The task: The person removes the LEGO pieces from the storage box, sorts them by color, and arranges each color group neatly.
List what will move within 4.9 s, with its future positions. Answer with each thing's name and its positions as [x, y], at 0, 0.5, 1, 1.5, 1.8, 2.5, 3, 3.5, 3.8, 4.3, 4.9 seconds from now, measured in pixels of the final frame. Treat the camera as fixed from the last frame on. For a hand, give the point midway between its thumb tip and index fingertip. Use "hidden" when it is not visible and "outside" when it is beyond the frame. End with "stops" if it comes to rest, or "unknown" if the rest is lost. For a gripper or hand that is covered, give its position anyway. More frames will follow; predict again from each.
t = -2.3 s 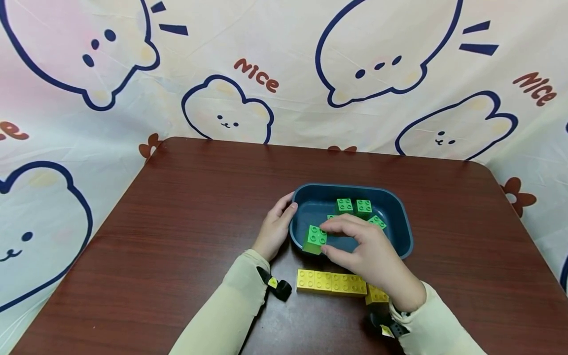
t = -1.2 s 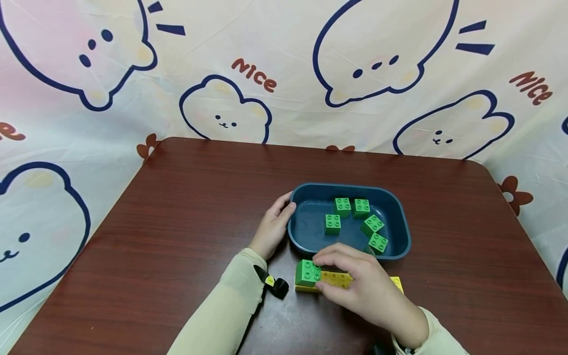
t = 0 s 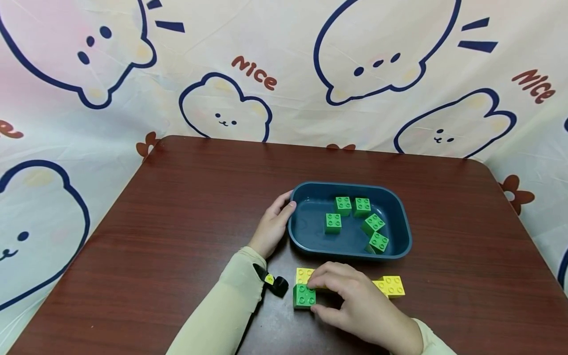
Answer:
right hand: [302, 300] [301, 303] [301, 304] [300, 305] [299, 306] [300, 306] [301, 306] [311, 290] [319, 276] [332, 250] [349, 229]

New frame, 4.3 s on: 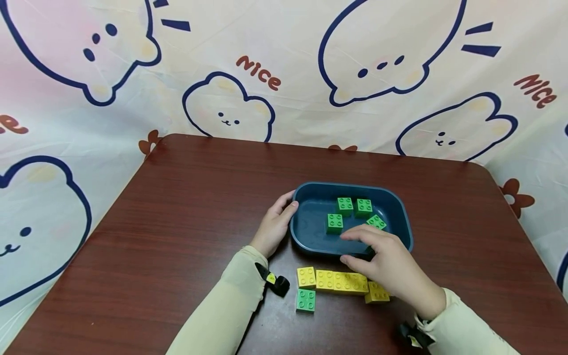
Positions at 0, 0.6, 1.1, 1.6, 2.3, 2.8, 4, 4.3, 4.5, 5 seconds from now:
green square LEGO brick: [364, 207] [364, 207] [364, 207] [363, 207] [362, 209] [359, 211] [357, 216] [357, 220] [357, 225] [354, 241]
right hand: [334, 250] [351, 230] [357, 212] [360, 204] [359, 207] [357, 209] [357, 216] [357, 221] [357, 225] [355, 243]

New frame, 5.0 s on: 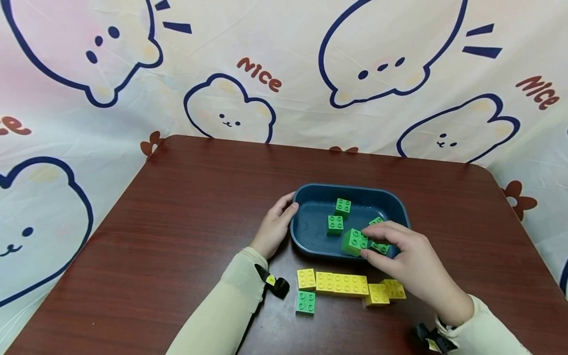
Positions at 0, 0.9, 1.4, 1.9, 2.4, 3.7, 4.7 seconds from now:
green square LEGO brick: [354, 243] [345, 269] [333, 284] [330, 295] [328, 300] [324, 307] [324, 304]
right hand: [355, 244] [345, 272] [334, 286] [329, 299] [328, 305] [321, 313] [324, 307]

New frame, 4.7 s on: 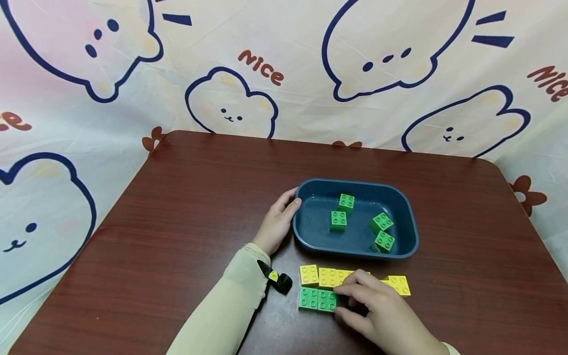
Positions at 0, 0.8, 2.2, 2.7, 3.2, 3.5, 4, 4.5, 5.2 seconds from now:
green square LEGO brick: [382, 224] [382, 224] [378, 223] [375, 224] [373, 222] [374, 222] [373, 237] [372, 257] [365, 278]
right hand: [327, 304] [361, 257] [372, 222] [368, 222] [368, 219] [368, 221] [371, 237] [371, 256] [362, 279]

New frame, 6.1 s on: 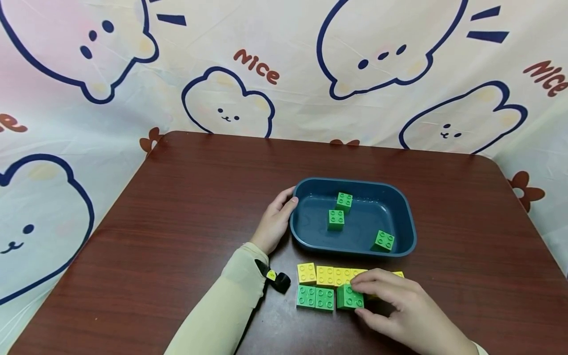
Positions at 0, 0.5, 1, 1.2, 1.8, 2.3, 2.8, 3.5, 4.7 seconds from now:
right hand: [345, 303] [338, 305] [337, 308] [336, 309] [336, 310] [344, 290] [370, 252] [375, 229] [360, 233]

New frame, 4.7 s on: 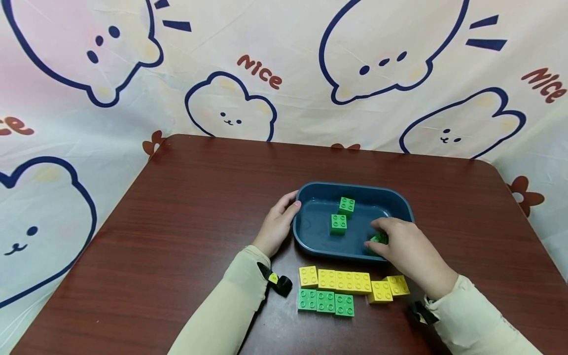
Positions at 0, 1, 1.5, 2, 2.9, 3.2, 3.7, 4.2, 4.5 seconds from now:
green square LEGO brick: [376, 241] [379, 236] [382, 246] [383, 272] [370, 306] [367, 307] stops
right hand: [361, 236] [368, 234] [376, 247] [379, 276] [362, 311] [357, 312] [353, 309] [355, 304] [362, 282]

